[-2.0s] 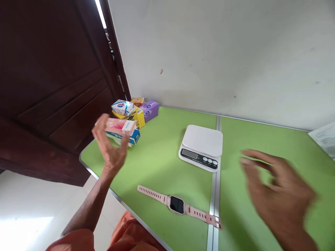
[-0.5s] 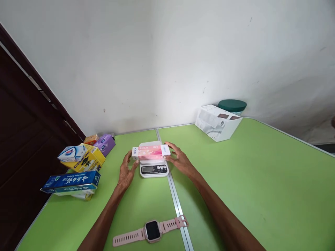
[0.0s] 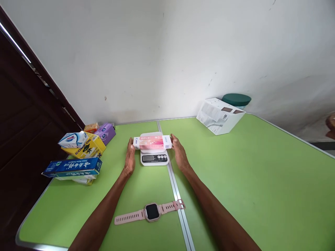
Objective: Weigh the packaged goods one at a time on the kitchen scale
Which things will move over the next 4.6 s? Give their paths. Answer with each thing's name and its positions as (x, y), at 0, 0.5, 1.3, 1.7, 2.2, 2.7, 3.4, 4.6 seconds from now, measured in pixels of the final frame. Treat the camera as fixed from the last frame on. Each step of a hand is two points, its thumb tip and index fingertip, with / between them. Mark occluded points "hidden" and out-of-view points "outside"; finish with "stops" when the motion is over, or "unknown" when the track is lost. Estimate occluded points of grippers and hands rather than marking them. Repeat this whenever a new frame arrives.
pink and white toothpaste box: (152, 142) (151, 142) (151, 142) (152, 142) (161, 138) (229, 153) (251, 146) hidden
left hand: (131, 145)/(131, 137) (132, 145)/(132, 138) (132, 146)/(133, 138) (132, 145)/(134, 138) (141, 146)/(139, 135) (217, 164)/(201, 147) (228, 160)/(222, 153) (196, 172)/(191, 175)
right hand: (174, 138)/(168, 134) (171, 139)/(166, 135) (167, 141)/(164, 136) (166, 141)/(163, 136) (181, 137)/(175, 131) (264, 151)/(243, 151) (225, 147)/(256, 146) unknown

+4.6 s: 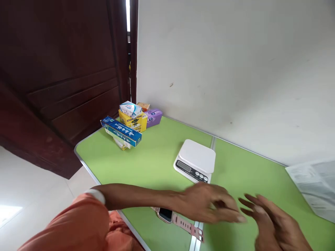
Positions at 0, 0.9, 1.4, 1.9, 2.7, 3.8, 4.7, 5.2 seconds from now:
blue toothpaste box: (121, 131) (124, 131) (195, 152) (199, 151) (198, 151) (198, 150) (203, 150) outside
left hand: (259, 230)/(240, 223) (103, 116)/(109, 116) (176, 138)/(172, 128) (182, 143)/(176, 134) (174, 140)/(173, 133) (175, 140)/(173, 132) (194, 141)/(185, 133) outside/(276, 233)

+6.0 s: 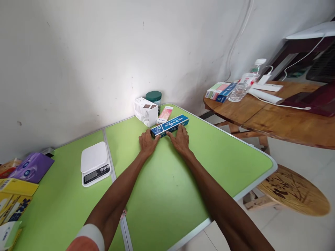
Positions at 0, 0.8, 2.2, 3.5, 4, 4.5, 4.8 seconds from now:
light green and white toothpaste box: (7, 236) (7, 236) (57, 206) (107, 156) stops
left hand: (158, 136)/(152, 132) (152, 175)/(145, 158) outside/(6, 228) (70, 162)/(80, 158) unknown
right hand: (166, 130)/(176, 124) (153, 150)/(158, 139) (57, 215)/(52, 200) (100, 160)/(109, 143) (109, 152)/(112, 151) (108, 152)/(109, 152) (109, 152)/(109, 153)

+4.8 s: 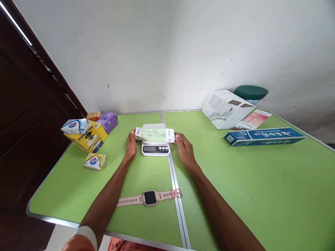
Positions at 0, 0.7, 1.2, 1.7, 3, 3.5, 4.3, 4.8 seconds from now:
light green and white toothpaste box: (154, 135) (155, 135) (155, 135) (155, 134) (155, 129) (230, 138) (271, 127) (265, 129)
left hand: (131, 129)/(139, 130) (133, 129)/(139, 131) (134, 129)/(139, 132) (136, 129)/(139, 133) (151, 132)/(135, 120) (209, 143)/(200, 130) (245, 134)/(236, 121) (204, 171)/(198, 154)
right hand: (177, 134)/(169, 135) (178, 134)/(168, 134) (178, 134)/(168, 135) (178, 134)/(168, 136) (173, 134)/(173, 126) (267, 141)/(254, 135) (296, 129)/(305, 125) (260, 150)/(273, 140)

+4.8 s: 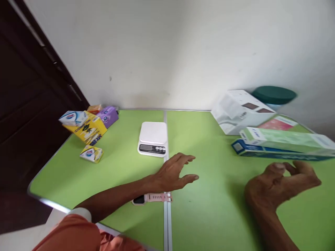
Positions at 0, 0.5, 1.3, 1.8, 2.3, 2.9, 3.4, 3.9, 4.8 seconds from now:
yellow and white soap box: (91, 153) (91, 153) (124, 140) (150, 131) stops
left hand: (198, 177)/(195, 158) (100, 157)/(93, 147) (121, 147)/(118, 133) (147, 134)/(144, 126) (137, 125)/(136, 121) (138, 128)/(139, 123) (139, 128)/(141, 124) (139, 128)/(141, 125) (140, 129)/(143, 125)
right hand: (270, 163)/(289, 152) (110, 156)/(111, 145) (128, 149)/(127, 134) (152, 137)/(151, 126) (166, 128)/(169, 123) (164, 129)/(167, 125) (164, 130)/(164, 126) (164, 129)/(163, 129) (164, 129)/(162, 130)

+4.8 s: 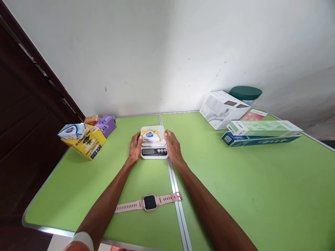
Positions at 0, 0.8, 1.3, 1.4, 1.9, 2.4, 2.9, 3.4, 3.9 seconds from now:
yellow and white soap box: (151, 135) (151, 136) (148, 133) (148, 132) (181, 148) (258, 161) (274, 152) (276, 152) hidden
left hand: (141, 135)/(142, 132) (142, 135)/(142, 132) (146, 136)/(140, 130) (146, 135)/(140, 129) (177, 151)/(169, 140) (227, 172)/(225, 160) (252, 169)/(244, 155) (191, 167)/(189, 157) (67, 134)/(50, 132)
right hand: (164, 132)/(161, 134) (162, 134)/(162, 131) (147, 139)/(151, 126) (149, 139)/(150, 127) (181, 157)/(181, 141) (260, 168)/(261, 156) (275, 160)/(291, 151) (250, 159)/(259, 143) (126, 157)/(121, 152)

